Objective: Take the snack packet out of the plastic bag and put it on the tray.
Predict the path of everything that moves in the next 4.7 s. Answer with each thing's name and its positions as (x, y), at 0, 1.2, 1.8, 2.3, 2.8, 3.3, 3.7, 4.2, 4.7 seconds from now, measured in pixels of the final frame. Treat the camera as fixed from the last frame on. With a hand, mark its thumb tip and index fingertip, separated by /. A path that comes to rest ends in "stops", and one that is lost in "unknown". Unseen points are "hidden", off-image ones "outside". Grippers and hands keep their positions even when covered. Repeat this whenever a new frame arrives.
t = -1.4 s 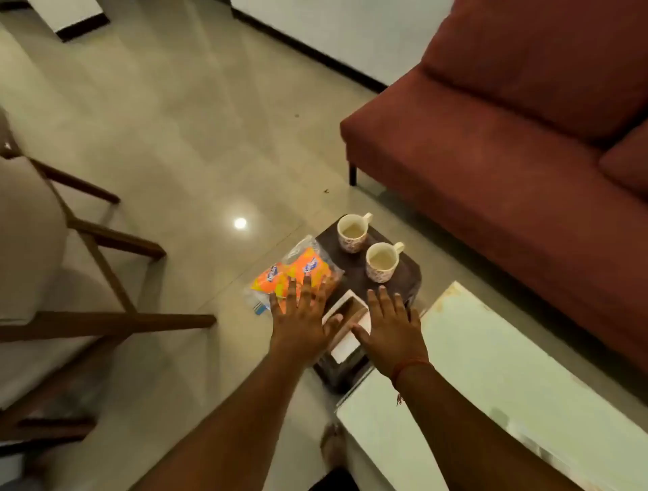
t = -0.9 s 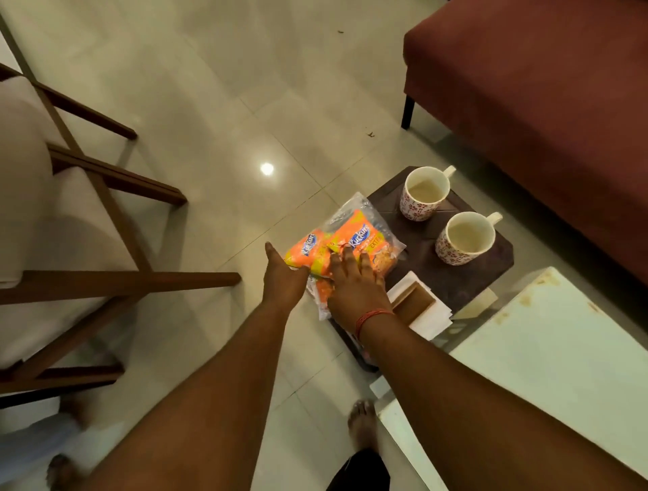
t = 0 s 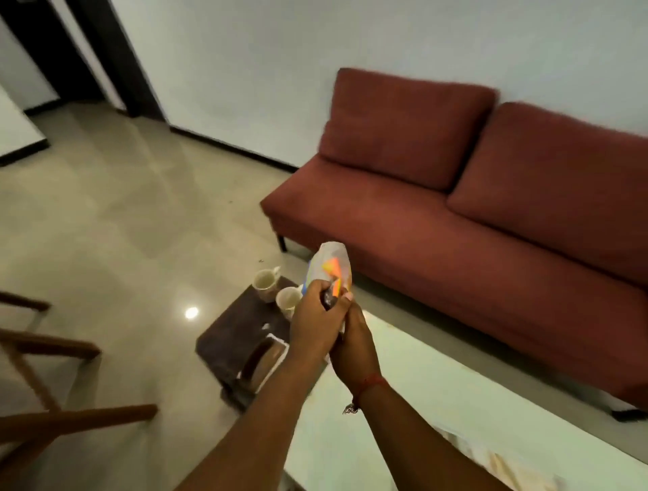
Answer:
clear zip bag with blue seal: (329, 271) outside (646, 479) outside outside outside outside outside (513, 459)
orange Kurkure snack packet: (333, 273) hidden hidden hidden hidden (622, 416) (588, 405) (565, 424) (602, 463)
left hand: (350, 294)/(339, 296) (618, 394)/(613, 380) (635, 411)/outside outside outside (605, 379)/(609, 370) outside (594, 410)/(594, 388) (454, 410)/(448, 390)
right hand: (329, 325)/(333, 299) outside outside/(638, 412) outside outside outside outside/(631, 454) outside/(632, 454) outside

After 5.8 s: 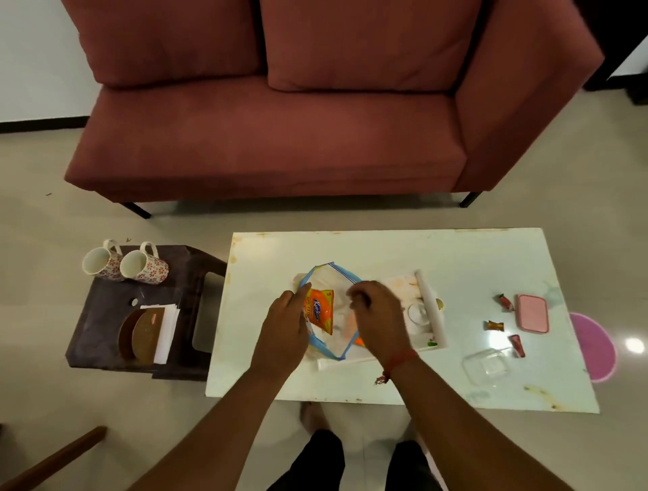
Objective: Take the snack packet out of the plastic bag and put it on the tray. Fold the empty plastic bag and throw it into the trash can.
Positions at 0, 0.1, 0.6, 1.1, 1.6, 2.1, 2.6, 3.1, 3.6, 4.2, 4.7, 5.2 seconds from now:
clear zip bag with blue seal: (332, 309) (357, 302) (447, 294) (321, 278) (288, 299) (334, 303) (440, 309) (370, 313) (276, 303) (283, 306) (354, 242) (440, 222)
orange Kurkure snack packet: (319, 309) (335, 304) (404, 276) (408, 239) (364, 309) hidden hidden hidden (342, 333) stops
orange Kurkure snack packet: hidden hidden hidden (316, 286) (287, 302) (324, 303) (388, 276) (350, 256) (379, 290) (349, 310) stops
left hand: (306, 308)/(305, 284) (320, 303)/(322, 280) (385, 284)/(387, 251) (299, 270)/(282, 253) (259, 297)/(251, 274) (321, 307)/(312, 266) (418, 302)/(427, 272) (352, 293)/(339, 263) (248, 307)/(244, 284) (258, 306)/(252, 277) (378, 260)/(350, 210) (405, 224)/(361, 171)
right hand: (360, 297)/(349, 293) (342, 314)/(336, 312) (378, 303)/(377, 305) (437, 240)/(424, 234) (368, 321)/(370, 306) (355, 293)/(345, 285) (405, 313)/(397, 300) (376, 260)/(373, 262) (399, 291)/(392, 284) (345, 291)/(343, 294) (405, 260)/(391, 240) (504, 221)/(472, 194)

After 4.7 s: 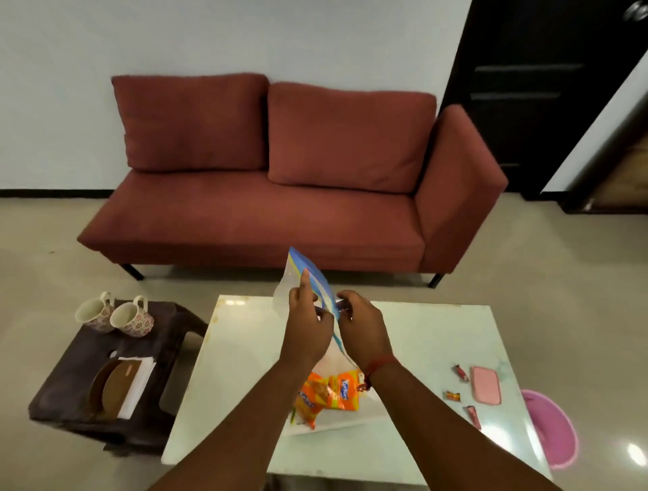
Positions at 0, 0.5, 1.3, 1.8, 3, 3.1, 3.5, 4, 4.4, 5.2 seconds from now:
clear zip bag with blue seal: (309, 294) (361, 276) (352, 244) (361, 234) (359, 227) (360, 231) (373, 243) (409, 289) (434, 281) (589, 363)
left hand: (326, 308)/(307, 269) (342, 279)/(314, 242) (298, 229)/(295, 231) (304, 224)/(298, 191) (336, 210)/(340, 192) (329, 203)/(337, 195) (334, 211)/(347, 217) (395, 281)/(409, 266) (451, 274)/(431, 252) (614, 322)/(619, 336)
right hand: (346, 309)/(337, 294) (401, 278)/(379, 260) (398, 243)/(400, 244) (414, 229)/(421, 201) (396, 220)/(379, 196) (400, 222)/(381, 198) (394, 228)/(388, 220) (437, 292)/(417, 259) (434, 294)/(451, 250) (617, 359)/(610, 341)

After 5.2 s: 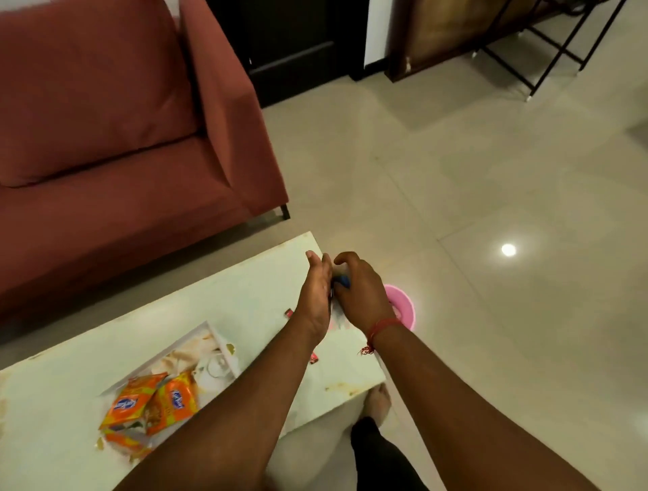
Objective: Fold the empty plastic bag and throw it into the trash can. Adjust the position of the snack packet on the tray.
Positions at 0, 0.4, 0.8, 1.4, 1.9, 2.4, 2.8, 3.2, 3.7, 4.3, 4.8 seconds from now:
clear zip bag with blue seal: (340, 285) (383, 296) (384, 307) (383, 314) (383, 314) (383, 314) hidden hidden hidden hidden hidden
orange Kurkure snack packet: (174, 402) (174, 402) (174, 402) (174, 402) (174, 402) (174, 402) (174, 402) (174, 402) (174, 402) (174, 402) (158, 408)
orange Kurkure snack packet: (131, 402) (131, 402) (131, 402) (131, 402) (131, 402) (131, 402) (131, 402) (144, 385) (200, 343) stops
left hand: (317, 252)/(343, 254) (371, 288)/(351, 274) (361, 308)/(344, 290) (298, 328)/(280, 300) outside/(36, 442) (50, 487)/(32, 462) (92, 428)/(78, 419) (106, 400)/(113, 400) (189, 368)/(183, 350) (191, 358)/(179, 341) (173, 413)/(163, 400)
right hand: (340, 284)/(333, 266) (389, 299)/(388, 294) (378, 320)/(374, 308) (309, 331)/(320, 301) (95, 465)/(127, 399) (87, 468)/(114, 410) (119, 413)/(146, 400) (155, 382)/(155, 375) (210, 324)/(206, 317) (208, 316)/(211, 306) (183, 401)/(187, 395)

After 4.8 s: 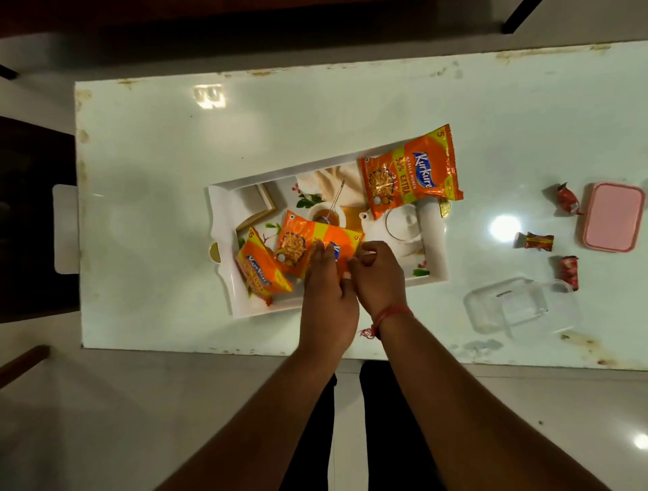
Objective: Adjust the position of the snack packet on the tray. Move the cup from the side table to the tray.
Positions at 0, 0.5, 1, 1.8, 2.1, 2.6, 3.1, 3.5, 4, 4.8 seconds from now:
orange Kurkure snack packet: (318, 248) (364, 248) (420, 237) (440, 243) stops
orange Kurkure snack packet: (261, 268) (261, 268) (261, 268) (275, 268) (308, 249) (384, 214) (379, 218) (385, 217) stops
left hand: (345, 269)/(327, 241) (358, 258)/(339, 231) (409, 254)/(400, 228) (250, 266)/(254, 254) (283, 249)/(283, 231) (366, 230)/(367, 204) (336, 227)/(333, 212) (192, 239)/(173, 200) outside outside
right hand: (353, 254)/(355, 248) (405, 243)/(398, 240) (472, 226)/(462, 220) (293, 260)/(300, 255) (330, 237)/(330, 228) (415, 201)/(418, 187) (368, 227)/(385, 192) (213, 237)/(230, 172) outside outside

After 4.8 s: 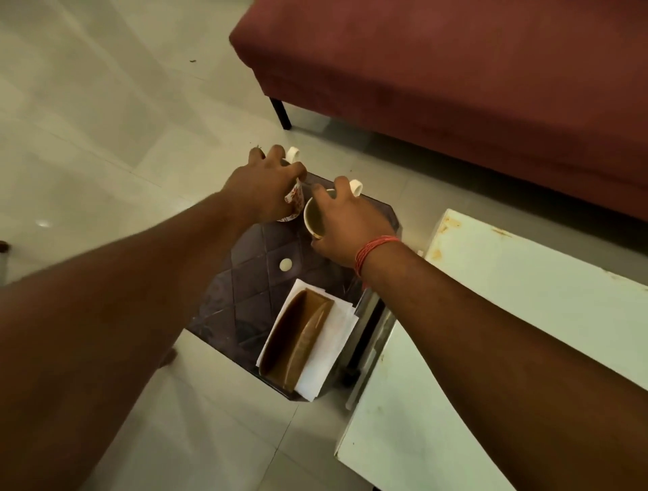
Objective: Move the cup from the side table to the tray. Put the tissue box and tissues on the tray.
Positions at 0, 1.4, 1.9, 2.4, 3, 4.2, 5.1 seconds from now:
white floral mug: (283, 192) outside outside outside outside outside hidden
white floral mug: (326, 213) outside outside outside outside outside hidden
left hand: (294, 211)/(297, 173) outside outside outside outside outside/(618, 389) (262, 318)/(287, 304)
right hand: (314, 244)/(316, 190) outside outside outside outside outside (282, 348)/(312, 313)

